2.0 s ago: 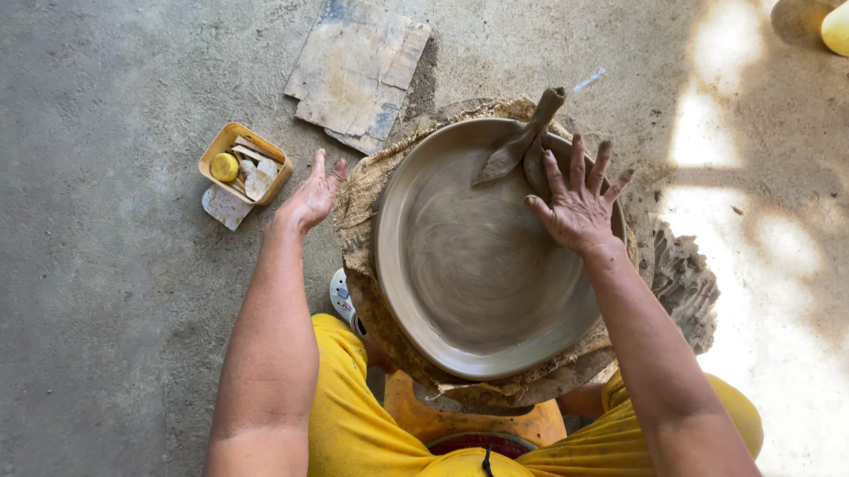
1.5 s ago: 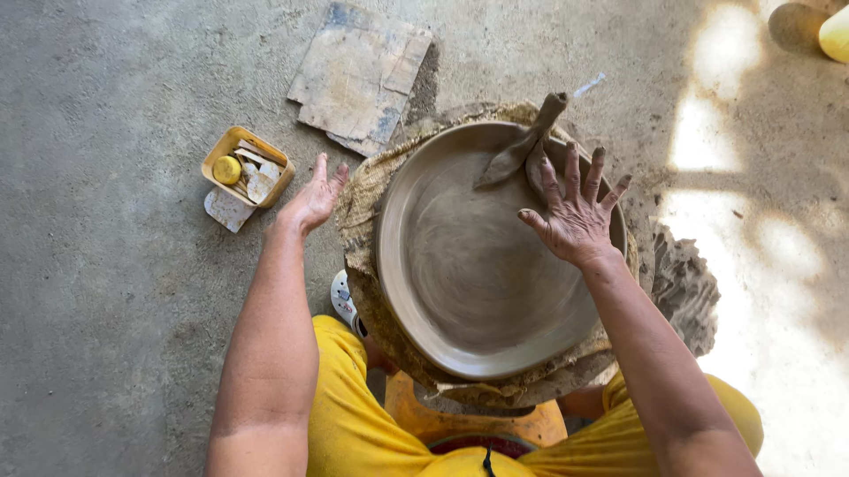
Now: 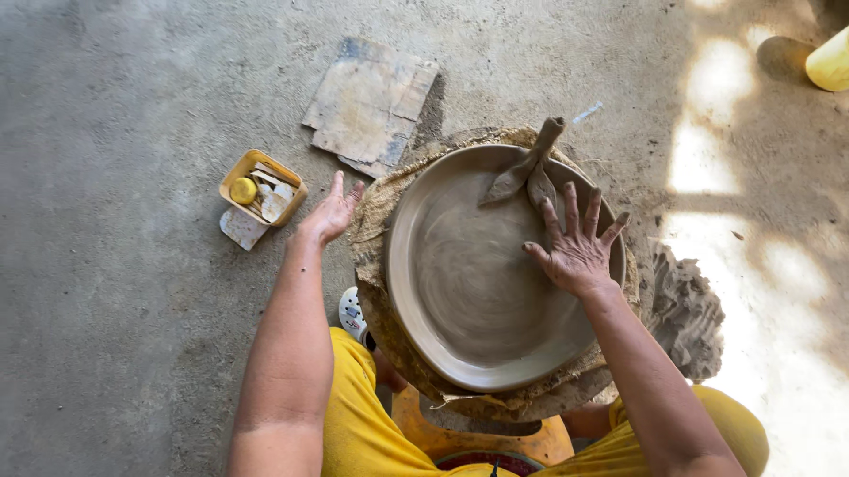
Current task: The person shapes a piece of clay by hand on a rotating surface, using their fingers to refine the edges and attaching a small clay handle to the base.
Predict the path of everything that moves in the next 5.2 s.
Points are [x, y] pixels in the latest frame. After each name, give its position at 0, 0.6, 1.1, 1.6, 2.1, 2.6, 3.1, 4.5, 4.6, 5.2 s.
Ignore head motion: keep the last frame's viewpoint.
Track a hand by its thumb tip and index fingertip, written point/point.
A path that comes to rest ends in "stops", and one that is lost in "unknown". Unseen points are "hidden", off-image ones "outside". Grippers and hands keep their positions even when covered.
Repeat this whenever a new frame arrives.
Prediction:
left hand: [359, 187]/[332, 173] [362, 190]/[333, 178] [356, 196]/[331, 186] [370, 202]/[350, 198] [382, 203]/[359, 193] [374, 201]/[335, 163] [245, 196]/[209, 138] outside/[585, 454] outside [421, 240]/[410, 200]
right hand: [525, 246]/[548, 200] [536, 236]/[564, 188] [541, 238]/[587, 169] [529, 214]/[583, 147] [579, 216]/[574, 207] [568, 207]/[546, 191] [562, 219]/[539, 190] [581, 245]/[551, 205] [580, 237]/[556, 210] [523, 250]/[548, 213]

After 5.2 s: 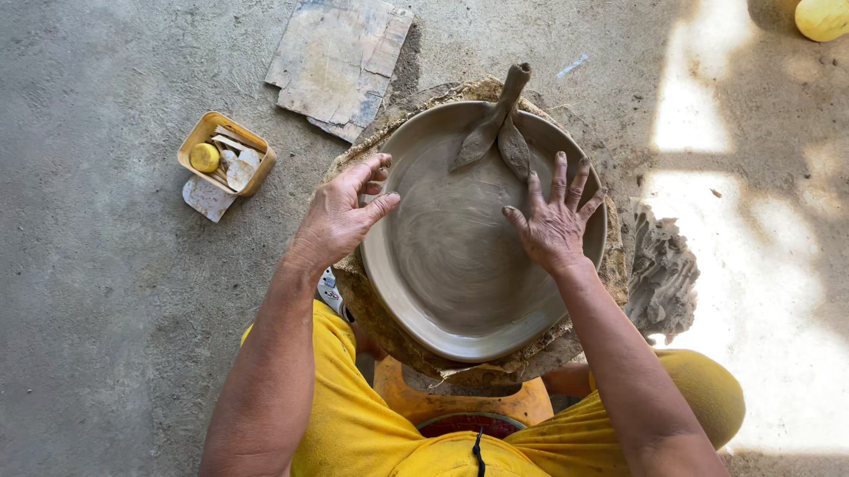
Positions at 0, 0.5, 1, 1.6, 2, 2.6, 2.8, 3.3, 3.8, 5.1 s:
left hand: [397, 202]/[384, 159] [394, 205]/[383, 162] [394, 210]/[382, 166] [392, 206]/[377, 161] [393, 208]/[378, 163] [391, 198]/[376, 153] [392, 200]/[375, 155] [396, 204]/[381, 158] [395, 204]/[380, 158] [335, 161]/[297, 147]
right hand: [506, 210]/[532, 171] [483, 213]/[503, 176] [469, 191]/[497, 148] [478, 200]/[500, 162] [484, 206]/[506, 167] [498, 224]/[519, 183] [505, 227]/[525, 187] [487, 202]/[510, 161] [486, 175]/[521, 144] [574, 218]/[555, 182]

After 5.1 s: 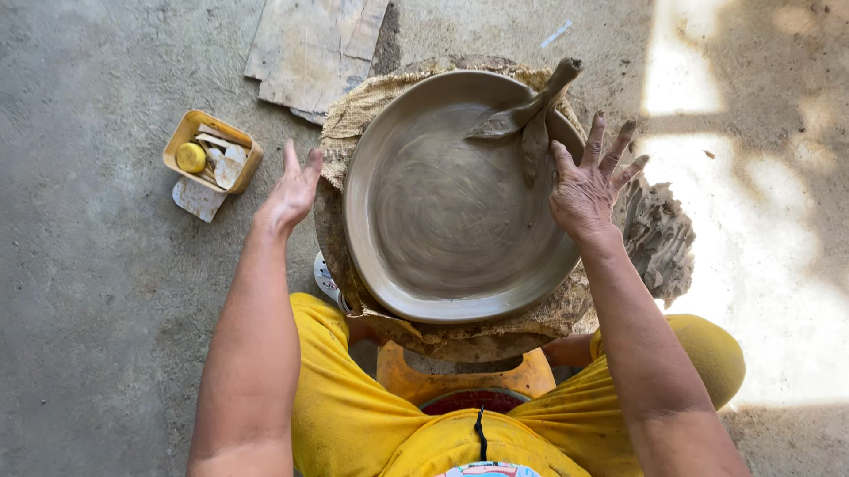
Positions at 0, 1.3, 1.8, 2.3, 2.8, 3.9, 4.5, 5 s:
right hand: [573, 185]/[551, 150] [540, 177]/[600, 121] [521, 192]/[595, 118] [540, 156]/[634, 84] [542, 171]/[625, 83] [549, 155]/[658, 91] [525, 184]/[621, 119] [524, 207]/[557, 169]

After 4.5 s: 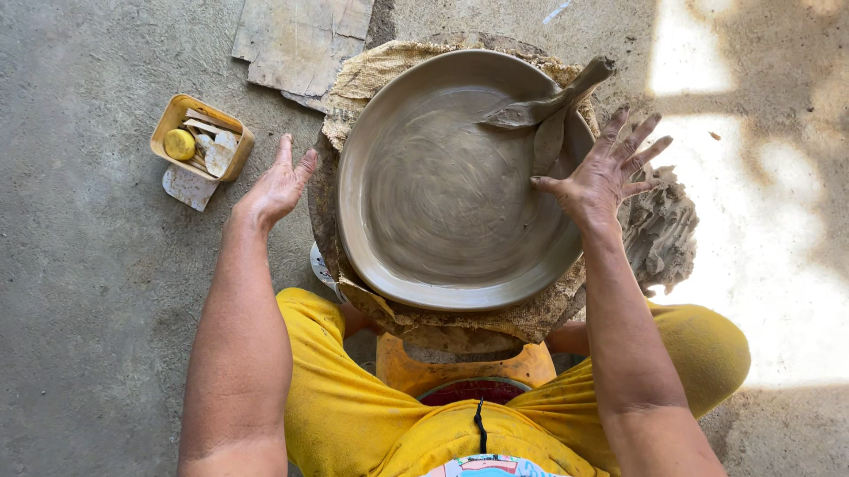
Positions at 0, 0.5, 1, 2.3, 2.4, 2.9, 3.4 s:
left hand: [314, 152]/[281, 133] [315, 155]/[282, 137] [319, 154]/[289, 136] [317, 151]/[300, 144] [321, 154]/[302, 146] [306, 160]/[302, 170] [300, 157]/[284, 153]
right hand: [530, 180]/[630, 113] [529, 205]/[563, 165] [573, 192]/[538, 164] [548, 200]/[548, 194] [548, 186]/[549, 170] [509, 141]/[546, 114] [481, 153]/[515, 118]

